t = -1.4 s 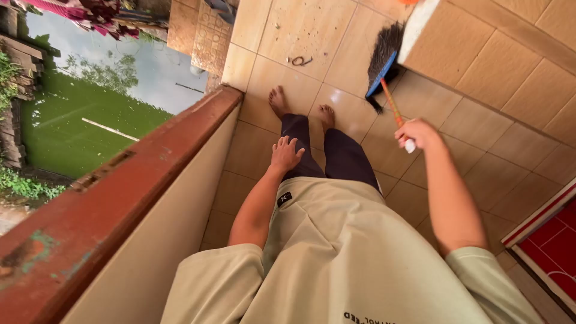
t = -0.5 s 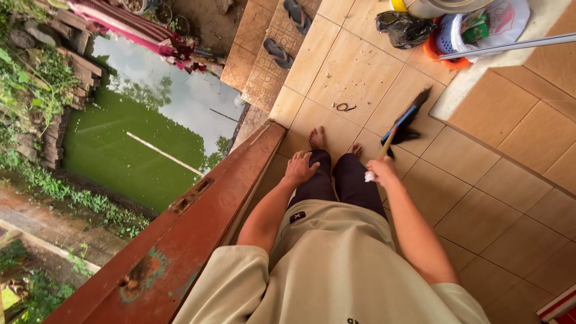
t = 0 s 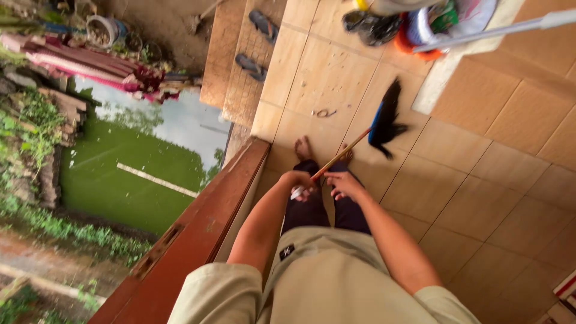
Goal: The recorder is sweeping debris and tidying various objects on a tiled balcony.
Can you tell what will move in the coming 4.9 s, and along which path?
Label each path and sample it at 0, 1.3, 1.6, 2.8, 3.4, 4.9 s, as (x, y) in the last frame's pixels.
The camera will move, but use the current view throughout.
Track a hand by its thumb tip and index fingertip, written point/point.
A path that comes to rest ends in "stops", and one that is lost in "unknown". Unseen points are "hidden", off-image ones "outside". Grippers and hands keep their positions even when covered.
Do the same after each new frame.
broom with blue head and black bristles: (367, 133) (353, 126) stops
left hand: (316, 191)/(310, 193) (304, 139)/(296, 139) (310, 126)/(309, 108) (356, 73)/(360, 46) (336, 75)/(338, 53) (343, 93)/(346, 93)
right hand: (329, 180)/(325, 175) (319, 117)/(314, 110) (324, 123)/(314, 117) (415, 19)/(415, 17) (384, 41)/(385, 38) (370, 89)/(372, 85)

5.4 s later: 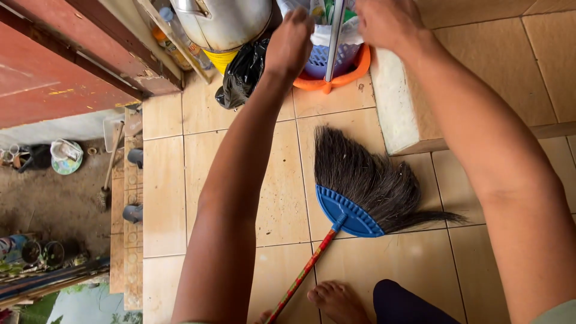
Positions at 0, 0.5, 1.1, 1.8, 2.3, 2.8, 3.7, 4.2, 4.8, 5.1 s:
broom with blue head and black bristles: (336, 228) (336, 228) (336, 228) (336, 228) (332, 212) (312, 230) (299, 255) (207, 291) (45, 309) (204, 254)
left hand: (306, 32)/(308, 30) (248, 54)/(252, 48) (182, 191)/(188, 184) (212, 257)/(208, 250) outside/(237, 312) outside outside outside outside outside

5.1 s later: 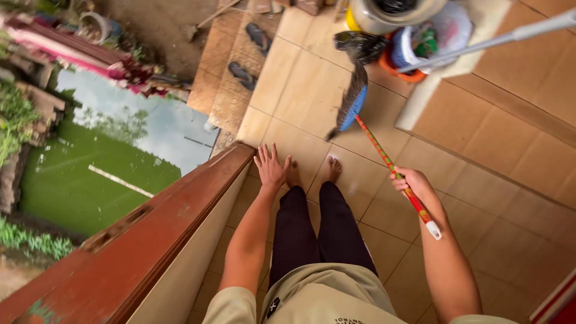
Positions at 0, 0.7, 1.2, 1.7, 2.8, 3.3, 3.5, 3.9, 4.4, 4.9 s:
broom with blue head and black bristles: (357, 117) (376, 112) (294, 44) (238, 35) (236, 31) (243, 30) (258, 29) (266, 73) (260, 90) (274, 76)
left hand: (290, 156)/(272, 142) (325, 146)/(308, 131) (263, 99)/(245, 93) (242, 89)/(228, 91) (240, 89)/(230, 94) (244, 83)/(238, 85) (231, 53)/(225, 49) outside outside outside
right hand: (393, 166)/(392, 172) (390, 139)/(389, 144) (310, 73)/(310, 77) (273, 71)/(272, 74) (285, 83)/(280, 88) (304, 96)/(305, 85) (331, 98)/(334, 88) (360, 118)/(362, 108) (364, 121)/(364, 110) (369, 119)/(370, 107)

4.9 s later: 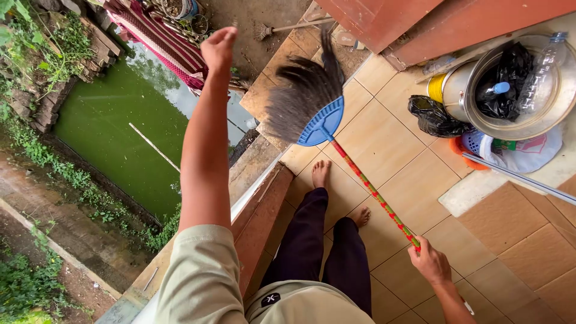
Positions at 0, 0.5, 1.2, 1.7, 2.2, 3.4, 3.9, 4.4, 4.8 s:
broom with blue head and black bristles: (331, 140) (357, 150) (374, 153) (411, 176) (355, 94) (472, 128) (443, 127) (471, 131) (414, 125)
left hand: (232, 29)/(232, 27) (163, 30)/(165, 34) (235, 120)/(236, 110) (282, 143)/(268, 119) (294, 136)/(282, 130) (337, 162)/(328, 157) (314, 140)/(307, 141) (316, 148)/(309, 150) (323, 153)/(316, 154)
right hand: (413, 246)/(418, 236) (418, 253)/(425, 244) (396, 254)/(397, 247) (385, 214)/(387, 223) (342, 181)/(335, 176) (397, 188)/(396, 191) (382, 165)/(380, 171) (385, 184)/(383, 190) (371, 177)/(369, 180)

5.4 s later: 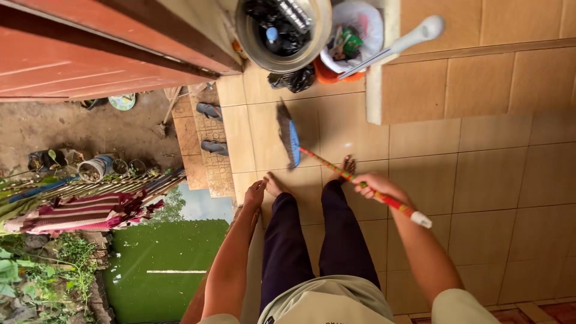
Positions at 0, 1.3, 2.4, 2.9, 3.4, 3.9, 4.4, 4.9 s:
broom with blue head and black bristles: (301, 149) (487, 84) (429, 159) stops
orange long-handled dustpan: (335, 77) (335, 77) (366, 63) (358, 92) (336, 104) (324, 115) (317, 110) (317, 110)
purple wastebasket with white liner: (351, 38) (351, 38) (351, 38) (367, 64) (362, 87) (351, 98) (342, 95) (342, 95)
left hand: (266, 181)/(264, 181) (346, 108)/(337, 108) (422, 29)/(420, 47) (417, 74)/(415, 88) (388, 108)/(388, 120) (372, 125)/(362, 130) (391, 68)/(372, 71) (368, 58)/(357, 53)
right hand: (355, 182)/(358, 184) (515, 42)/(516, 48) (445, 44)/(438, 48) (432, 79)/(427, 83) (418, 97)/(417, 102) (413, 79)/(415, 80) (390, 41)/(394, 33) (364, 47)/(363, 40)

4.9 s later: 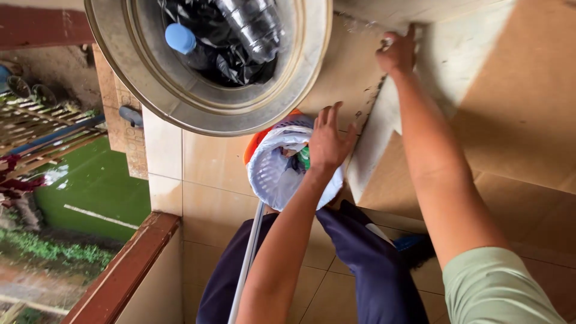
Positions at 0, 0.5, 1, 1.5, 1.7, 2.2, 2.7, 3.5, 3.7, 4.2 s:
purple wastebasket with white liner: (293, 167) (293, 167) (293, 167) (293, 167) (293, 167) (293, 167) (293, 167) (302, 152) (339, 107) (360, 92)
clear plastic scrap: hidden (345, 86) (290, 196) hidden hidden hidden hidden hidden hidden hidden
small crumpled whitish scrap: (399, 22) (399, 22) (399, 22) (399, 22) (399, 22) (411, 13) (349, 127) hidden hidden hidden
left hand: (353, 126)/(338, 103) (297, 168)/(293, 158) (291, 195)/(281, 187) (303, 196)/(289, 176) (339, 157)/(326, 129) (336, 92)/(331, 73) (283, 165)/(275, 160) (279, 194)/(275, 189) (278, 199)/(280, 194) (276, 212)/(279, 207)
right hand: (379, 54)/(385, 38) (355, 102)/(356, 100) (308, 195)/(304, 193) (360, 147)/(370, 132) (365, 109)/(377, 91) (402, 32)/(408, 11) (336, 123)/(344, 113) (345, 160)/(348, 155) (367, 143)/(377, 130) (375, 151)/(389, 135)

